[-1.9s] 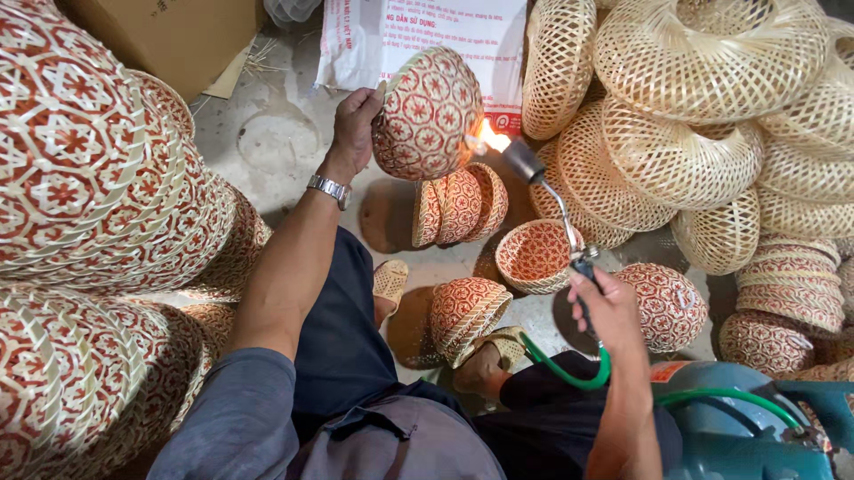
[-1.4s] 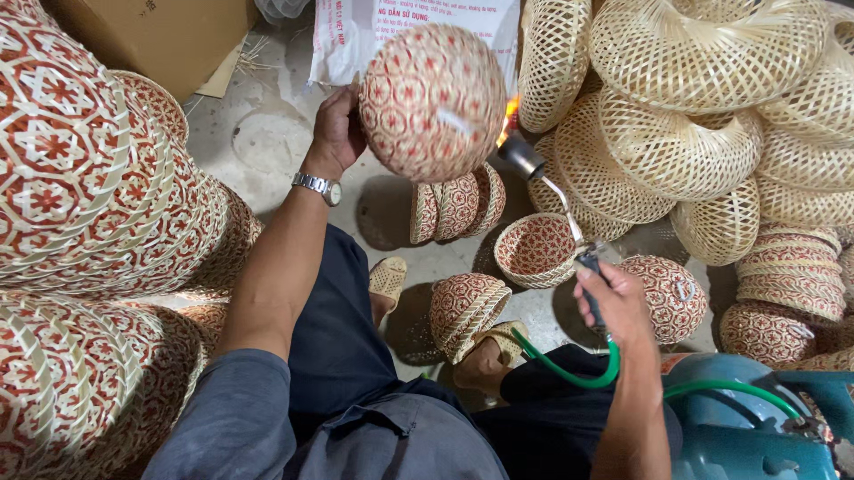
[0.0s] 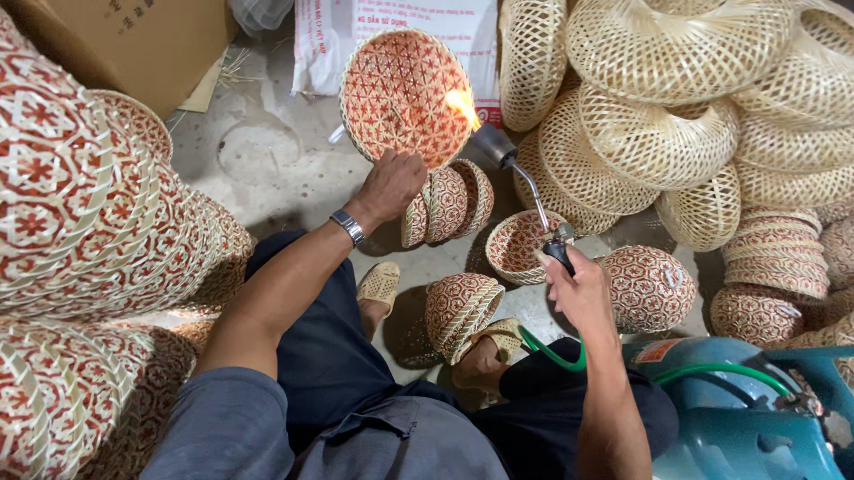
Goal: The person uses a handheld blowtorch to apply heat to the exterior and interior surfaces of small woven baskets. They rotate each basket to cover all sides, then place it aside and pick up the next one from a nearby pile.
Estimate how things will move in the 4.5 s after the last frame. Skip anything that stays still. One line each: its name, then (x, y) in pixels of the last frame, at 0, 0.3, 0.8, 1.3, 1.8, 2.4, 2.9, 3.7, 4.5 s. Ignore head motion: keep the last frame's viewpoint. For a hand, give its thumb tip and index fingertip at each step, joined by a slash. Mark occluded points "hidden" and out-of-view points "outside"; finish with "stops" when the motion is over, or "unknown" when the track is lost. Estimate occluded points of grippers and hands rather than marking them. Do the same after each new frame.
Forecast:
gas blowtorch with green hose: (540, 211) (553, 201) (537, 153) (520, 156) (587, 139) (569, 168) (540, 185) (490, 184) (507, 207)
small red-patterned woven basket: (406, 100) (420, 113) (449, 133) (453, 132) (476, 150) (482, 236) (475, 176) (462, 130) (442, 102)
left hand: (413, 178)/(415, 179) (420, 188)/(419, 186) (440, 206)/(436, 205) (438, 210)/(433, 210) (471, 230)/(482, 216) (450, 189)/(441, 154) (426, 174)/(425, 173) (414, 167)/(415, 148) (401, 155)/(384, 130)
right hand: (541, 260)/(544, 265) (551, 245)/(554, 254) (539, 206)/(544, 211) (525, 217)/(527, 214) (536, 190)/(548, 200) (546, 232)/(562, 236) (546, 247)/(545, 244) (501, 240)/(506, 229) (513, 264)/(518, 255)

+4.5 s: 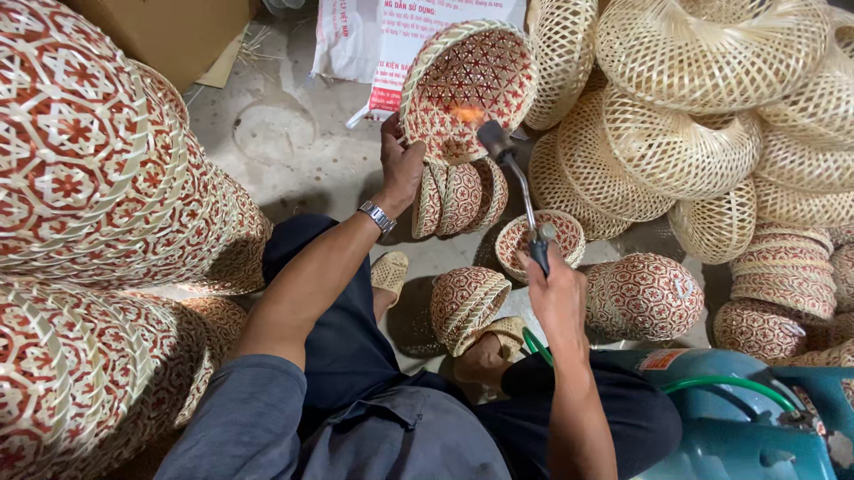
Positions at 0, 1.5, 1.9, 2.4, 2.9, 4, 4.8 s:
gas blowtorch with green hose: (527, 203) (519, 204) (568, 224) (563, 224) (542, 209) (641, 236) (576, 237)
small red-patterned woven basket: (467, 91) (476, 118) (460, 117) (463, 149) (473, 166) (496, 184) (453, 128)
left hand: (421, 142)/(406, 115) (426, 147)/(418, 132) (409, 132)/(407, 126) (417, 138)/(411, 132) (426, 143)/(419, 149) (459, 229)/(457, 204) (410, 92)/(418, 96)
right hand: (529, 260)/(534, 252) (519, 252)/(530, 254) (562, 288)/(563, 282) (559, 280)/(560, 275) (544, 260)/(549, 253) (614, 283)/(608, 290) (580, 290)/(573, 298)

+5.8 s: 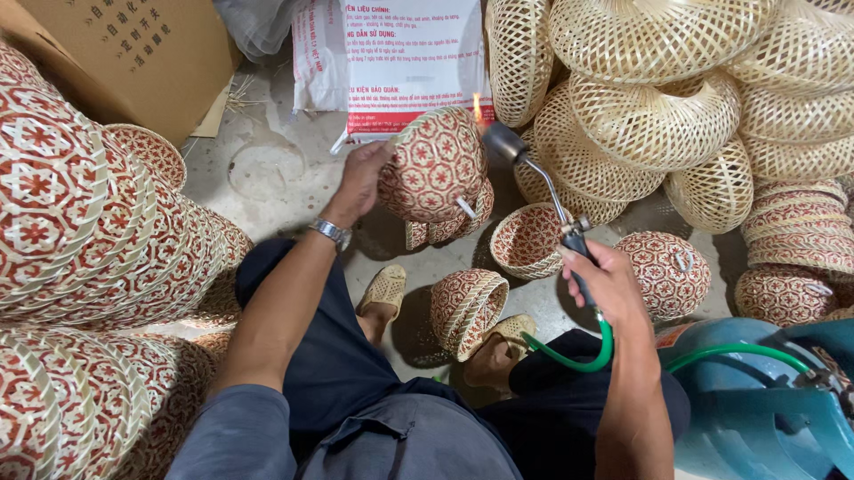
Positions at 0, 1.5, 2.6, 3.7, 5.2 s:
gas blowtorch with green hose: (555, 200) (668, 202) (674, 205) (700, 205) (608, 203)
small red-patterned woven basket: (432, 164) (655, 251) (667, 256) (687, 271) (687, 271)
left hand: (389, 145)/(401, 140) (587, 226)/(594, 229) (665, 257)/(672, 225) (465, 316)/(463, 270) (466, 282)/(468, 283)
right hand: (564, 253)/(563, 265) (634, 276)/(631, 272) (651, 274)/(644, 272) (648, 269)/(641, 275) (566, 264)/(584, 264)

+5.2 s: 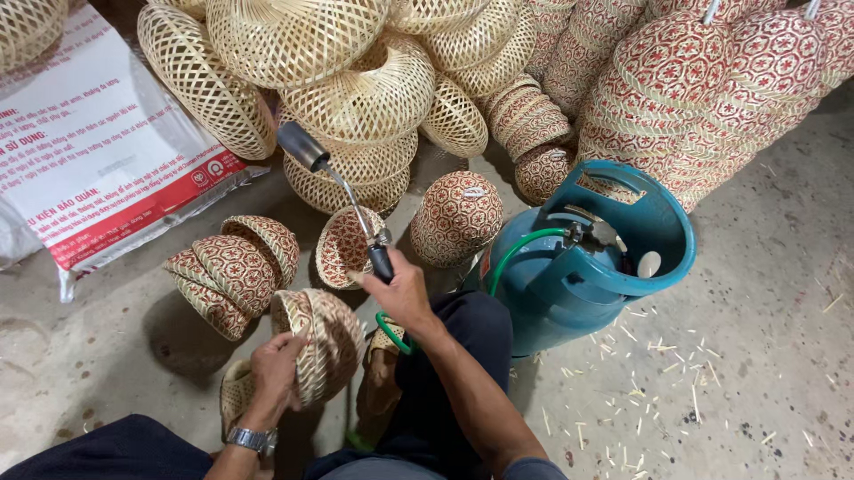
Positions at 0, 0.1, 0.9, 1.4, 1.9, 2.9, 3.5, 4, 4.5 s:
gas blowtorch with green hose: (352, 203) (343, 210) (302, 247) (336, 234) (353, 215) (293, 246) (289, 262) (304, 235) (298, 243)
small red-patterned woven basket: (307, 347) (308, 337) (293, 354) (291, 349) (147, 279) (77, 293) (66, 251) (89, 278) (90, 307)
small red-patterned woven basket: (336, 341) (343, 331) (328, 342) (348, 333) (289, 384) stops
left hand: (305, 336)/(309, 334) (307, 326)/(311, 322) (304, 338)/(310, 338) (277, 359)/(284, 357) (86, 289)/(93, 286) outside outside outside/(12, 279) (25, 272)/(40, 309)
right hand: (353, 275)/(372, 262) (342, 287)/(368, 263) (322, 331)/(354, 276) (351, 293)/(364, 267) (381, 275)/(385, 286) (351, 288)/(353, 291) (345, 307)/(348, 314) (358, 276)/(364, 285) (344, 276)/(358, 284)

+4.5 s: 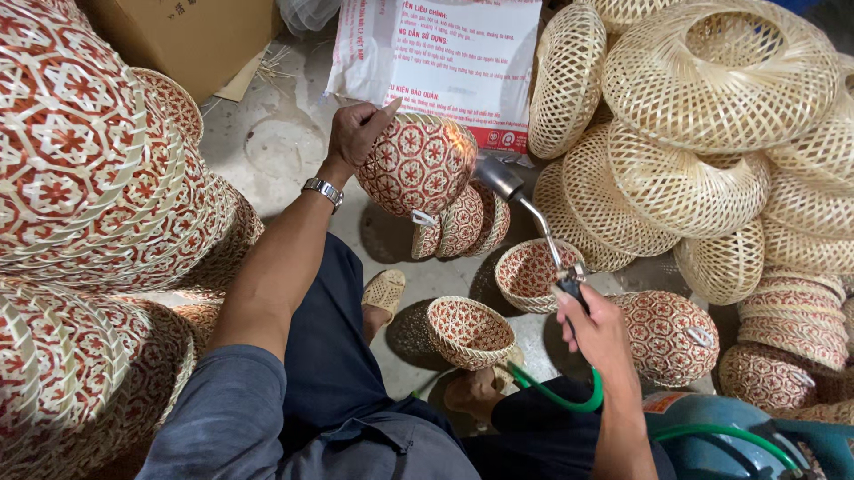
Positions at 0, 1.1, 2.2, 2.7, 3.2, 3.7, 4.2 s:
gas blowtorch with green hose: (548, 240) (525, 252) (501, 241) (538, 254) (588, 199) (580, 195) (594, 222)
small red-patterned woven basket: (415, 165) (414, 142) (411, 129) (421, 135) (452, 168) (482, 248) (478, 267)
left hand: (394, 110)/(374, 136) (365, 102)/(375, 112) (362, 112)/(376, 103) (360, 100)/(373, 101) (466, 224)/(469, 212) (504, 320)/(521, 280) (432, 228)/(434, 239)
right hand: (559, 295)/(558, 309) (539, 307)/(540, 328) (522, 299)/(517, 304) (551, 303)/(548, 314) (551, 261)/(557, 270) (535, 261)/(552, 263) (576, 285)/(576, 283)

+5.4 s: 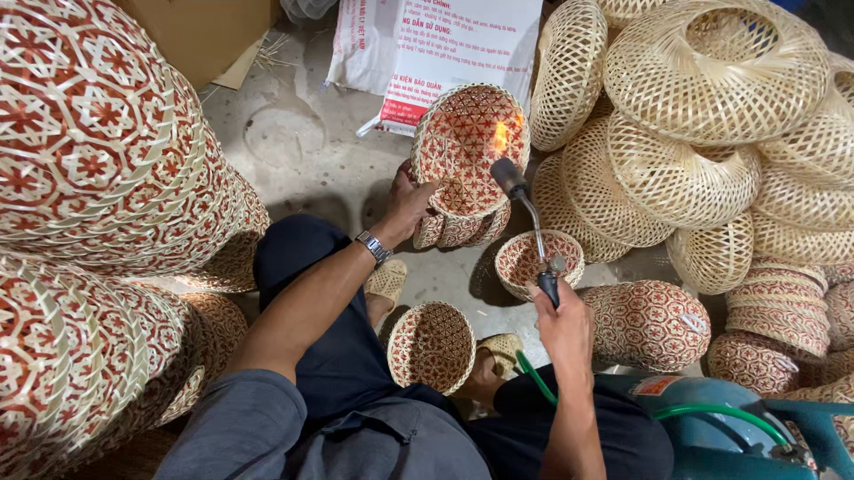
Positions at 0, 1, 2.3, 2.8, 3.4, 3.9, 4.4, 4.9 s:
gas blowtorch with green hose: (538, 233) (623, 189) (515, 244) (536, 245) (531, 249) (548, 241) (565, 236) (548, 220)
small red-patterned woven basket: (471, 151) (519, 229) (468, 146) (454, 134) (445, 134) (447, 137) (456, 157) (475, 195)
left hand: (436, 181)/(421, 163) (458, 209)/(460, 192) (435, 184)/(422, 166) (423, 175)/(409, 163) (416, 198)/(409, 165) (417, 188)/(416, 167) (415, 165)/(408, 161) (438, 175)/(431, 184)
right hand: (533, 291)/(538, 287) (579, 250)/(588, 251) (523, 303)/(532, 281) (534, 305)/(545, 298) (539, 306)/(544, 295) (546, 298)/(549, 291) (564, 289)/(565, 288) (553, 278)/(559, 269)

